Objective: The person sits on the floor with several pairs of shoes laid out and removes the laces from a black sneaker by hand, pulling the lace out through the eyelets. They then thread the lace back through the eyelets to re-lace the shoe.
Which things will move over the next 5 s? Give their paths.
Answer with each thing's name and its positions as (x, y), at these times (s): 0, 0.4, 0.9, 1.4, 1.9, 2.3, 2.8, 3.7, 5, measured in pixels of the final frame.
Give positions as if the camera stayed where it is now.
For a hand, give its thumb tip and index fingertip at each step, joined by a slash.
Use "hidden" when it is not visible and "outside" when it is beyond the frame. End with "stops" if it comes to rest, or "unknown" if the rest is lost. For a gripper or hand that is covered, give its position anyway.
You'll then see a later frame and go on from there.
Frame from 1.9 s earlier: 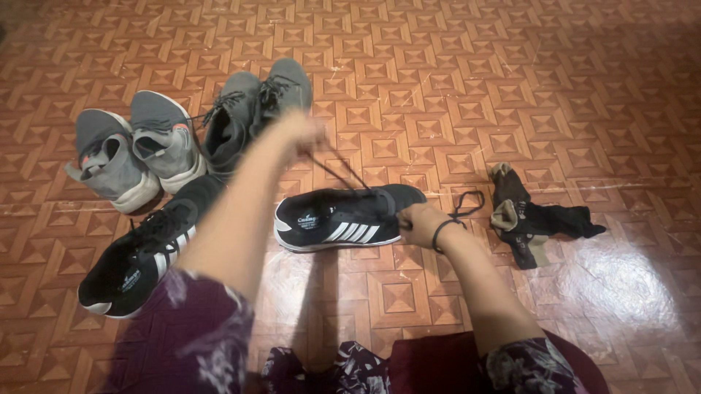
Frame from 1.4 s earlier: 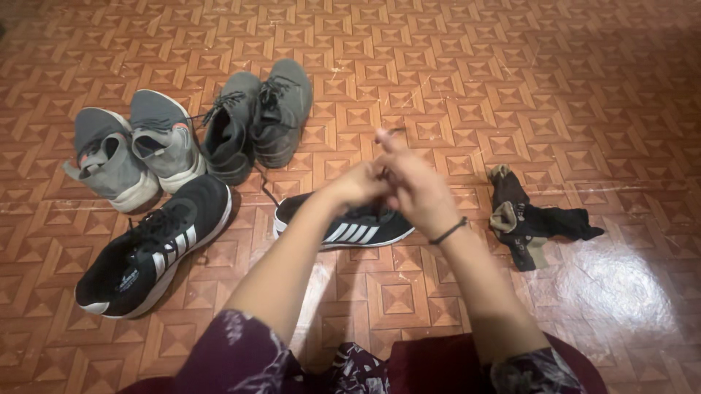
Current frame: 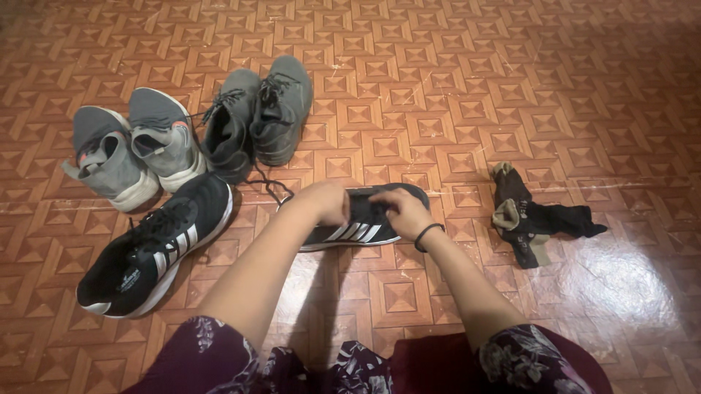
black sneaker with white stripes: (359, 219) (358, 217) (355, 212) (354, 214) (351, 217) (350, 215) stops
black shoelace: (274, 189) (365, 225) (351, 246) (350, 156) (338, 174) (330, 165) (350, 173) (349, 169) (342, 173)
left hand: (345, 221)/(348, 215) (337, 224)/(325, 211) (351, 233)/(339, 221) (302, 86)/(295, 94) (304, 130)/(304, 134) (372, 229)/(363, 207) (368, 223)/(357, 208) (367, 219)/(356, 206) (276, 94)/(230, 71)
right hand: (391, 212)/(373, 199) (393, 235)/(374, 227) (367, 267)/(351, 250) (399, 281)/(399, 274) (368, 219)/(359, 212) (390, 218)/(380, 211) (387, 213)/(394, 204) (409, 194)/(405, 191) (392, 200)/(387, 201)

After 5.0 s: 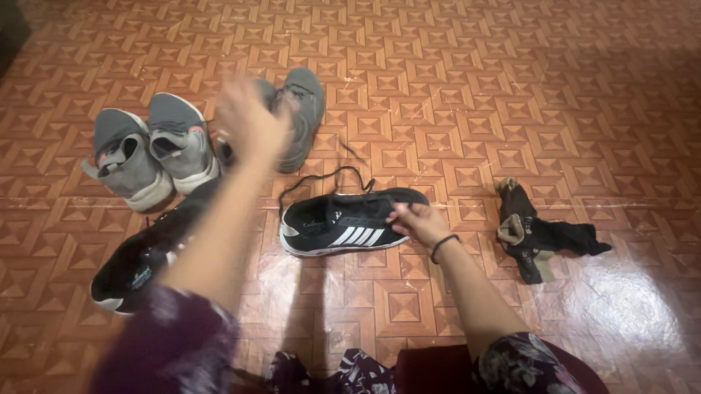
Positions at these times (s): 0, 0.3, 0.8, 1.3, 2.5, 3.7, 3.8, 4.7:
black shoelace: (350, 181) (356, 171) (361, 181) (364, 184) (432, 198) (444, 223) (442, 224) (433, 191)
left hand: (291, 102)/(247, 78) (377, 232)/(364, 212) (374, 233)/(363, 221) (372, 232)/(362, 221) (373, 231)/(363, 220) (378, 228)/(373, 225) (380, 228)/(371, 219) (346, 206)/(345, 209)
right hand: (399, 209)/(394, 210) (389, 226)/(393, 219) (429, 188)/(428, 188) (388, 223)/(388, 225) (477, 179)/(478, 179) (491, 180)/(507, 173) (460, 181)/(475, 169) (467, 162)/(462, 168)

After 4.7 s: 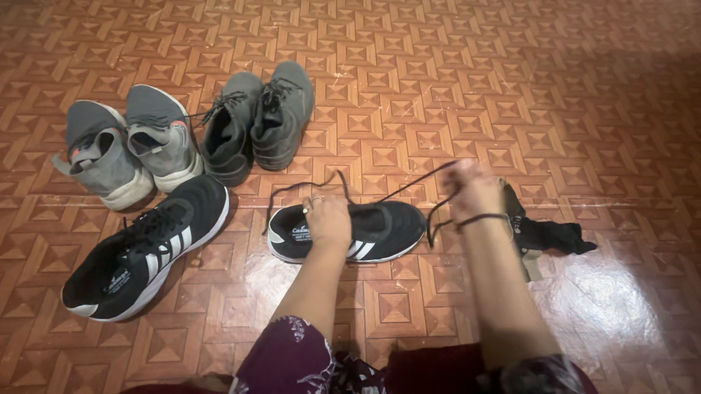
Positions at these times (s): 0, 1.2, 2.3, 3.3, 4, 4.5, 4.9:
black sneaker with white stripes: (348, 231) (349, 236) (355, 237) (429, 139) (457, 131) stops
black sneaker with white stripes: (148, 250) (148, 250) (148, 250) (148, 250) (148, 250) (148, 250) (170, 239)
black shoelace: (427, 192) (432, 237) (457, 227) (506, 233) (515, 158) (572, 254) (599, 153)
bunch of dark socks: (537, 233) (537, 233) (537, 233) (537, 233) (537, 233) (613, 304) (636, 317)
left hand: (339, 206)/(338, 209) (342, 206)/(342, 209) (349, 220)/(343, 200) (394, 175)/(393, 176) (373, 171)/(363, 170) (212, 203)/(195, 197) (114, 242)/(84, 257)
right hand: (462, 163)/(457, 168) (447, 173)/(472, 154) (469, 186)/(475, 188) (504, 244)/(514, 235) (504, 168)/(503, 162) (600, 265)/(606, 260) (605, 157)/(615, 143)

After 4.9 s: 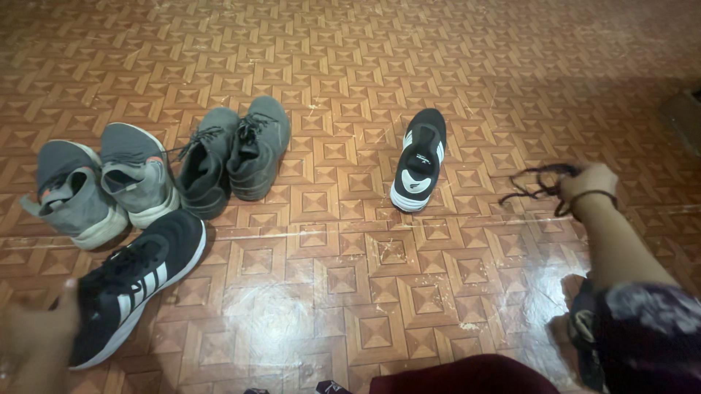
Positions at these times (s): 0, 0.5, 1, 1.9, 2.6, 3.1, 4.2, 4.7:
black sneaker with white stripes: (129, 285) (129, 290) (303, 241) (336, 243) (349, 249) stops
black shoelace: (539, 184) (479, 221) stops
black shoelace: (129, 263) (129, 263) (129, 263) (342, 240) (356, 248) (392, 232) (353, 239) (350, 235)
left hand: (71, 290)/(36, 308) (83, 327)/(76, 309) (261, 253)/(262, 251) (344, 242)/(335, 233) (361, 260)/(352, 238) (355, 252)/(345, 233) (344, 226)/(343, 221) (362, 193)/(363, 200)
right hand: (560, 177)/(568, 164) (518, 155)/(520, 152) (401, 237)/(401, 225) (376, 252)/(374, 235) (381, 228)/(380, 224) (497, 178)/(491, 179) (369, 263)/(366, 234) (373, 245)/(368, 231)

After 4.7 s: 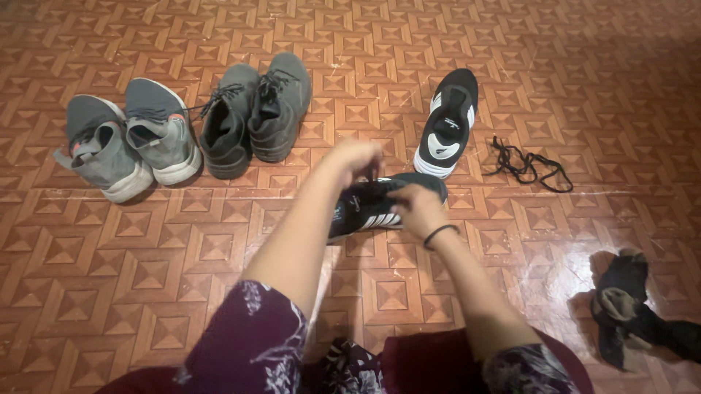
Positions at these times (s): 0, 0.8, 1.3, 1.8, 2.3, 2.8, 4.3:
black shoelace: (375, 188) (371, 178) (358, 178) (359, 176) (328, 162) (328, 163) (403, 166)
left hand: (385, 154)/(386, 160) (374, 185)/(367, 183) (348, 175)/(355, 182) (351, 166)/(362, 171) (275, 112)/(283, 107) (273, 100)/(284, 97) (378, 151)/(373, 135)
right hand: (394, 207)/(390, 193) (396, 205)/(382, 180) (379, 199)/(371, 180) (378, 208)/(374, 178) (460, 149)/(458, 132) (406, 187)/(408, 182) (422, 163)/(415, 155)

